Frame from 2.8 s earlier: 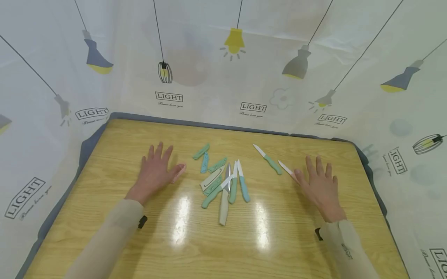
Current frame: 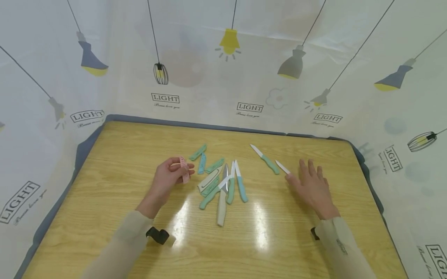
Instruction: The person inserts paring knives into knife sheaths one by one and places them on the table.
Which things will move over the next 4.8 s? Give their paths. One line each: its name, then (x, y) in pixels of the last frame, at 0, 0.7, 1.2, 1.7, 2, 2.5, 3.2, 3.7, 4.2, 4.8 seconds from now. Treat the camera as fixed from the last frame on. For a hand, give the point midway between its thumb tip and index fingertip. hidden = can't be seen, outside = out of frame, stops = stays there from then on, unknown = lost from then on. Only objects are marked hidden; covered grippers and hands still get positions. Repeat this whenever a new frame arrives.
pink knife sheath: (184, 170) (189, 171) (191, 172) (192, 169) (192, 167) (199, 168) (204, 169) stops
pink-handled paring knife: (289, 174) (291, 176) (293, 179) (294, 181) (283, 185) (255, 193) (233, 193) (231, 192) (229, 190) (227, 189)
left hand: (190, 162) (194, 163) (194, 162) (196, 160) (195, 159) (201, 160) (206, 162) stops
right hand: (293, 166) (290, 176) (292, 179) (293, 180) (279, 183) (254, 194) (234, 193) (232, 192) (229, 190) (227, 188)

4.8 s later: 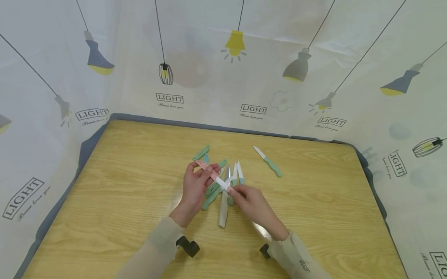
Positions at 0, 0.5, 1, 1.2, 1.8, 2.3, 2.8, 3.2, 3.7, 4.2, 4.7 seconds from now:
pink knife sheath: (207, 170) (207, 170) (211, 173) (213, 174) (216, 176) (223, 175) (271, 172) (294, 174) (297, 173) stops
pink-handled paring knife: (230, 190) (228, 189) (228, 188) (228, 187) (228, 187) (236, 187) (280, 186) (298, 187) stops
left hand: (209, 163) (211, 164) (212, 166) (214, 167) (216, 168) (219, 169) (203, 166) (194, 166) (188, 164) (189, 154) (200, 144)
right hand: (229, 190) (228, 189) (228, 189) (227, 188) (227, 187) (239, 187) (278, 186) (296, 185) (297, 185) (298, 183) (301, 181)

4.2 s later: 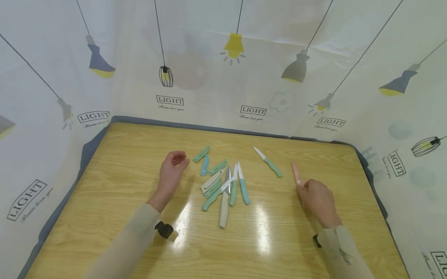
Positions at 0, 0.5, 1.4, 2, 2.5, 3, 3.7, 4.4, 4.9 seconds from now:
green knife sheath: (201, 154) (201, 154) (206, 151) (205, 151) (200, 145) (194, 150) (196, 162) (194, 169) (196, 171)
left hand: (189, 155) (200, 146) (208, 152) (207, 151) (203, 145) (200, 144) (201, 155) (199, 161) (201, 162)
right hand: (298, 184) (301, 181) (300, 185) (299, 186) (298, 186) (294, 184) (283, 172) (268, 158) (268, 162)

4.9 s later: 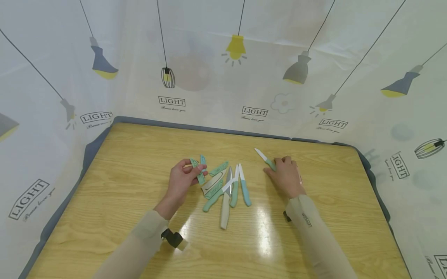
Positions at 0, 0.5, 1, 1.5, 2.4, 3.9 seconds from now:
green knife sheath: (198, 171) (199, 172) (199, 172) (202, 170) (207, 167) (211, 169)
green-handled paring knife: (269, 162) (270, 163) (269, 167) (265, 174) (247, 192) (238, 196)
left hand: (202, 163) (202, 164) (202, 163) (206, 162) (210, 160) (215, 162)
right hand: (269, 163) (269, 165) (269, 170) (265, 175) (247, 192) (239, 196)

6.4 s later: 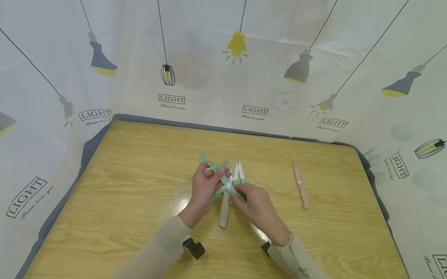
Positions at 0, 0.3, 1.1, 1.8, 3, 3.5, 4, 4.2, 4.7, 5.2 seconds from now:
green knife sheath: (219, 174) (221, 176) (229, 177) (268, 173) (307, 171) stops
green-handled paring knife: (234, 191) (234, 191) (240, 190) (280, 186) (312, 183) (311, 184) (311, 185) stops
left hand: (221, 166) (223, 167) (219, 164) (200, 163) (184, 163) (182, 164) (186, 164) (194, 165) (211, 174) (214, 176)
right hand: (233, 190) (232, 189) (239, 189) (277, 187) (309, 183) (307, 184) (308, 184) (309, 182) (306, 181) (298, 184)

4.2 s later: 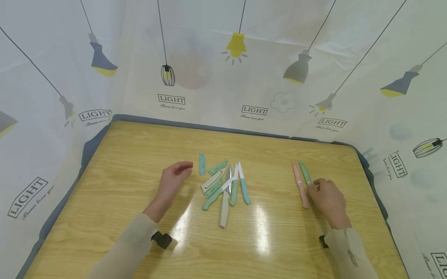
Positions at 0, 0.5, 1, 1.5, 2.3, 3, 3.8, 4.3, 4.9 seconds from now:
cream knife sheath: (212, 181) (212, 181) (215, 178) (214, 177) (211, 173) (193, 169) (182, 169) (179, 171) (179, 173)
left hand: (194, 165) (211, 174) (214, 176) (213, 175) (208, 175) (199, 166) (185, 162) (180, 161) (180, 162)
right hand: (308, 182) (306, 181) (297, 183) (291, 184) (280, 186) (266, 187) (257, 188) (240, 191) (224, 202)

